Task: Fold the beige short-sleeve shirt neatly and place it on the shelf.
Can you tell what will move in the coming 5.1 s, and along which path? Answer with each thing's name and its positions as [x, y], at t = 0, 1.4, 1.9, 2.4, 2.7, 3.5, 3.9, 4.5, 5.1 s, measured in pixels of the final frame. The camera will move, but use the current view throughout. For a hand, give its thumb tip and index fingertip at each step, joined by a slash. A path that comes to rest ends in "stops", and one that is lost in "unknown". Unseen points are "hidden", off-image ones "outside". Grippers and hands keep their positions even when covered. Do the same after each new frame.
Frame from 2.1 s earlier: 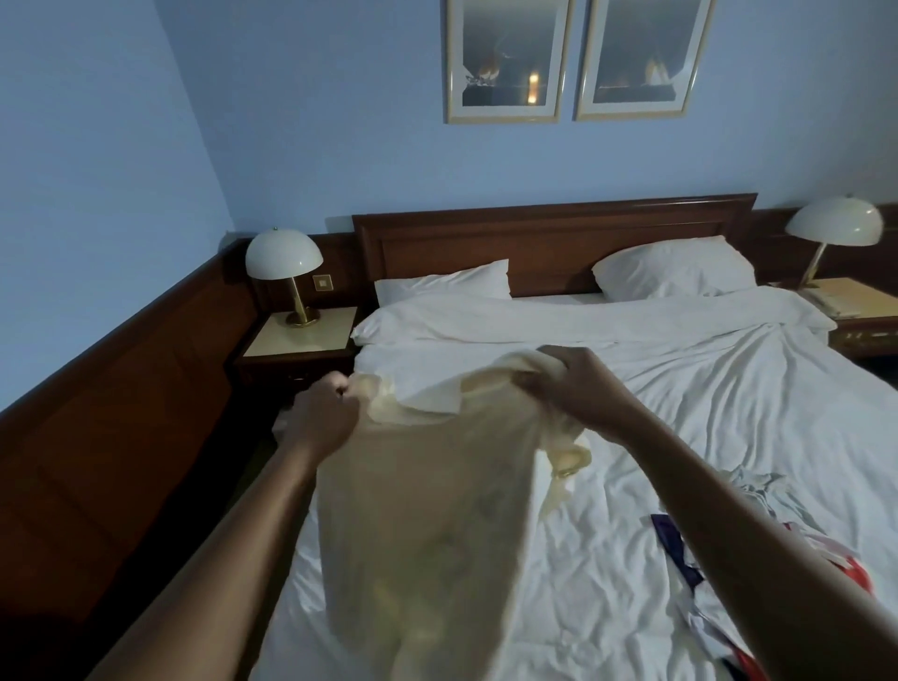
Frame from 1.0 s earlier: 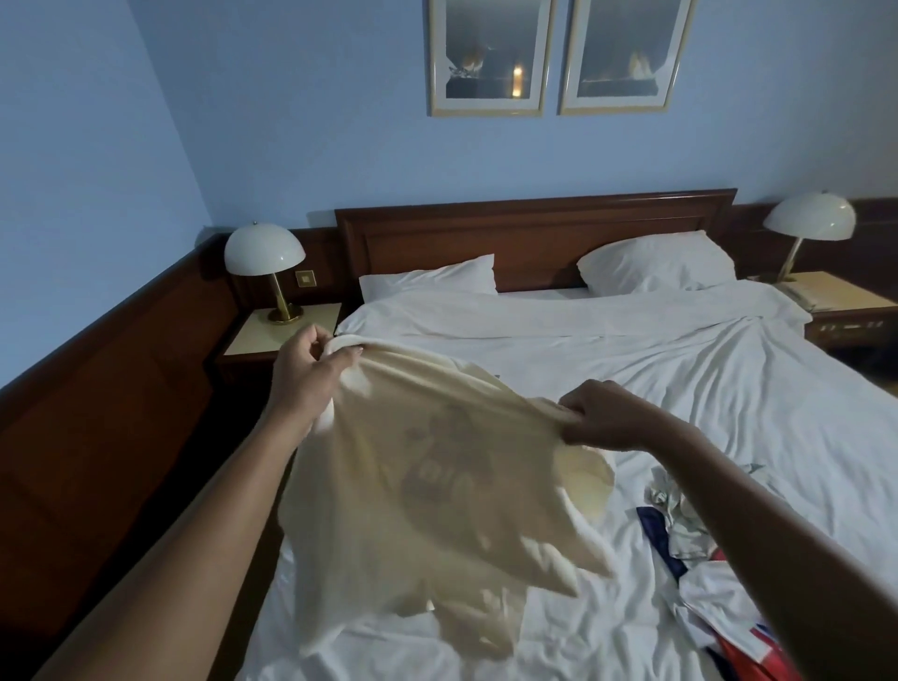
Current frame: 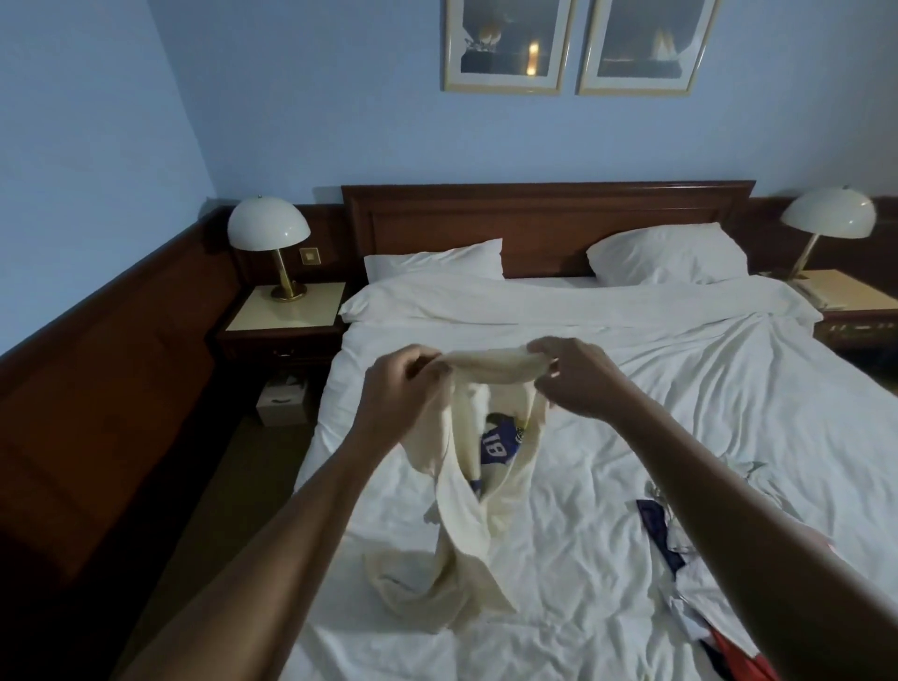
beige short-sleeve shirt: [474, 477] [498, 486] [513, 495] [491, 485] [487, 492] [463, 355] [471, 356] [440, 577] [453, 587]
left hand: [447, 364]/[446, 369] [485, 466]/[468, 425] [483, 354]/[486, 358] [478, 450]/[477, 439] [426, 452]/[395, 457] [335, 265]/[349, 251] [337, 334]/[354, 324] outside outside
right hand: [540, 383]/[528, 351] [532, 352]/[530, 375] [531, 390]/[527, 372] [507, 339]/[506, 353] [544, 368]/[554, 373] [622, 287]/[620, 273] [602, 362]/[590, 346] outside outside

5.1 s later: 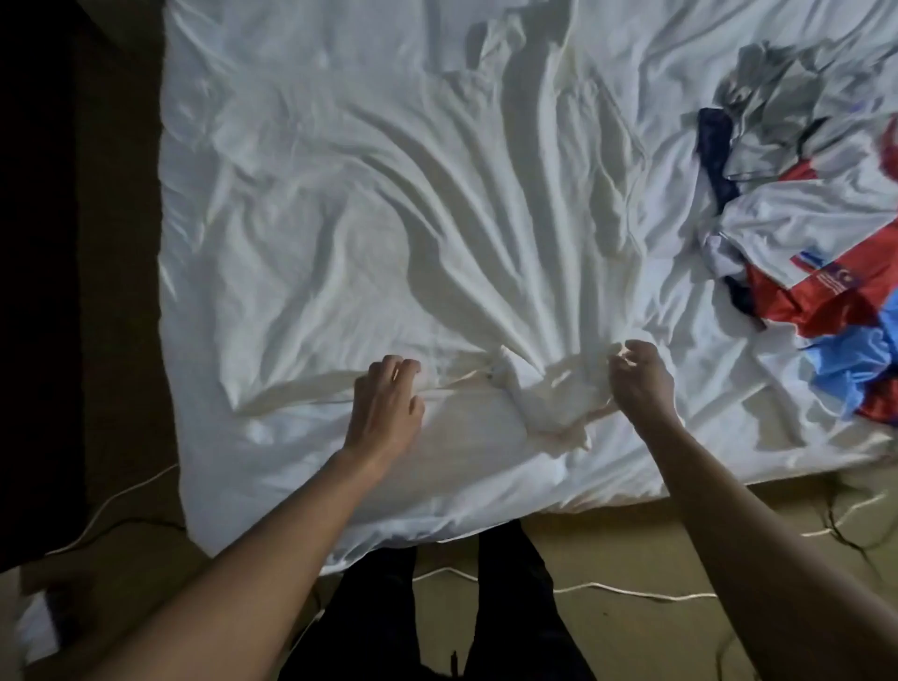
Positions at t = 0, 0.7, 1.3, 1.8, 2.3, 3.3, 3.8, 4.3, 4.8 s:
beige short-sleeve shirt: [428, 239] [455, 226] [464, 220] [461, 219] [466, 220] [439, 231] [413, 227] [366, 241] [342, 232]
left hand: [411, 410]/[415, 382] [521, 421]/[526, 368] [510, 290]/[494, 310] [522, 320]/[489, 319] [516, 357]/[501, 358] [376, 373]/[360, 360] [268, 384]/[268, 386] [206, 387]/[194, 384] [181, 391]/[167, 383]
right hand: [613, 360]/[619, 352] [644, 273]/[649, 290] [651, 270]/[661, 276] [656, 293]/[670, 256] [679, 293]/[667, 289] [488, 335]/[473, 322] [383, 319]/[358, 296] [308, 311]/[290, 284] [175, 297]/[185, 252]

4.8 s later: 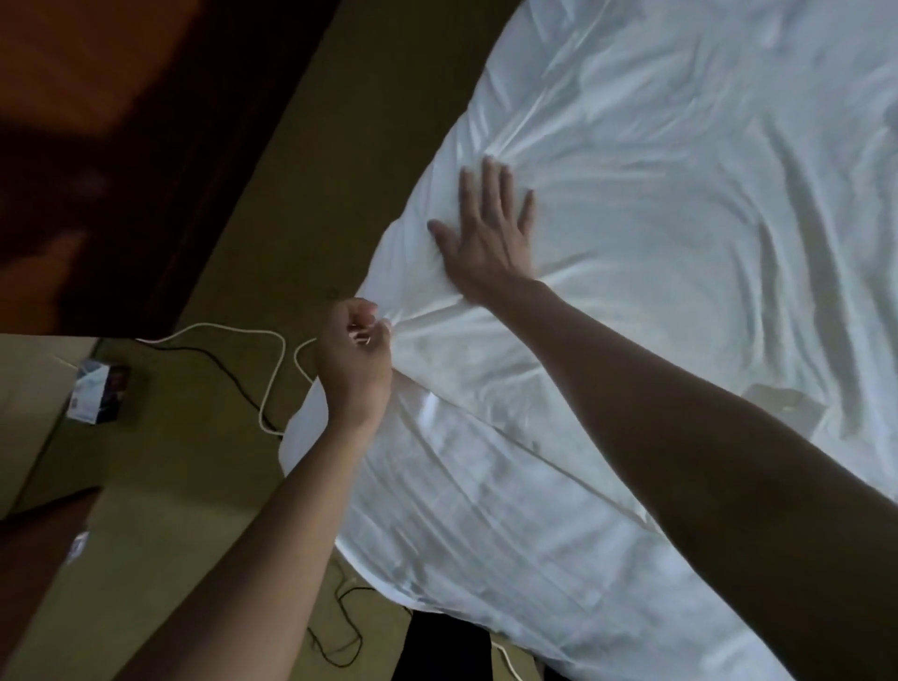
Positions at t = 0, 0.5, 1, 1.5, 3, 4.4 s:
beige short-sleeve shirt: [695, 274] [728, 299] [764, 317] [819, 302] [841, 298] [787, 298]
left hand: [381, 326]/[378, 312] [609, 450]/[614, 419] [697, 522]/[692, 510] [743, 377]/[716, 367] [891, 331]/[851, 336] [493, 325]/[477, 308]
right hand: [436, 218]/[471, 170] [690, 412]/[707, 374] [848, 499]/[867, 484] outside outside [640, 348]/[648, 292]

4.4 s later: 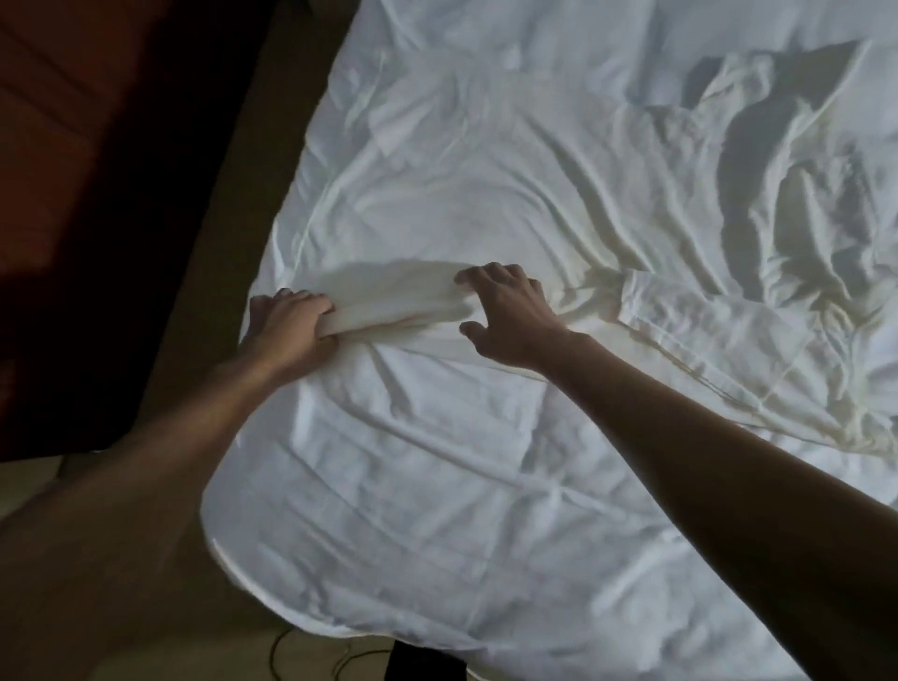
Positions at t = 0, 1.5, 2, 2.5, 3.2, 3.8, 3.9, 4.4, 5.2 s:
beige short-sleeve shirt: [568, 253] [543, 229] [556, 221] [559, 231] [568, 233] [593, 237] [595, 237] [600, 242] [591, 244]
left hand: [336, 340]/[326, 330] [303, 251]/[297, 263] [298, 266]/[289, 231] [374, 226]/[380, 225] [578, 279]/[567, 273] [645, 298]/[625, 306] [647, 295]/[638, 306] [629, 296]/[623, 278] [543, 318]/[539, 271]
right hand: [464, 326]/[460, 278] [477, 276]/[492, 282] [524, 266]/[537, 273] [562, 267]/[577, 273] [754, 321]/[771, 311] [765, 362]/[783, 402] [781, 357]/[783, 380] [787, 339]/[814, 313] [657, 352]/[672, 306]

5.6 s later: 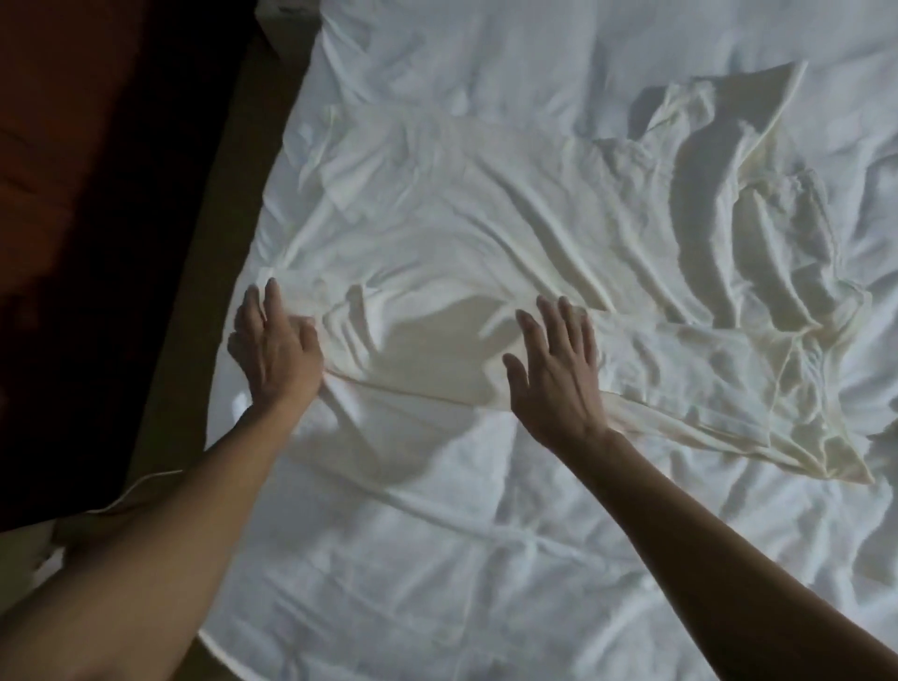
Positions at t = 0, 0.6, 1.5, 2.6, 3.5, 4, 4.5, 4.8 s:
beige short-sleeve shirt: [554, 281] [500, 267] [453, 255] [516, 268] [547, 277] [552, 284] [577, 266] [569, 293]
left hand: [304, 323]/[271, 289] [259, 334]/[244, 323] [235, 342]/[228, 339] [387, 335]/[387, 297] [577, 170]/[573, 149] [593, 142]/[583, 145] [683, 94]/[673, 97] [656, 201]/[649, 201]
right hand: [512, 358]/[526, 314] [367, 295]/[363, 286] [295, 255]/[310, 260] [430, 350]/[435, 304] [772, 181]/[806, 163] [807, 138]/[808, 157] [829, 86]/[833, 92] [813, 240]/[837, 237]

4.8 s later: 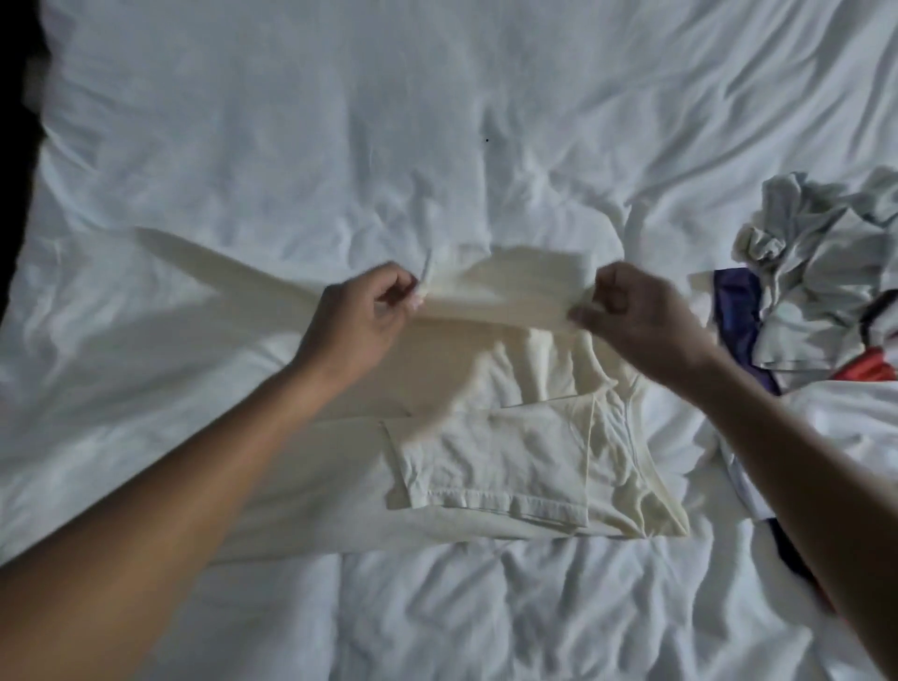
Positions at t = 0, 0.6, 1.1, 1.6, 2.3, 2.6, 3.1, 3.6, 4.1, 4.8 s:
beige short-sleeve shirt: [358, 414] [346, 424] [350, 428] [348, 424] [359, 421] [359, 424] [363, 434] [356, 429] [354, 436] [343, 443]
left hand: [417, 302]/[410, 304] [439, 375]/[431, 381] [451, 355]/[433, 350] [446, 374]/[429, 346] [239, 353]/[259, 323] [135, 353]/[157, 330] [32, 443]/[58, 426] [142, 468]/[149, 427] [21, 472]/[37, 463] [132, 464]/[150, 449]
right hand: [572, 316]/[590, 310] [574, 382]/[616, 400] [584, 349]/[600, 362] [585, 344]/[609, 315] [377, 400]/[351, 361] [398, 367]/[378, 359] [429, 410]/[405, 402] [373, 426]/[348, 415] [336, 452]/[311, 421] [390, 423]/[373, 414]

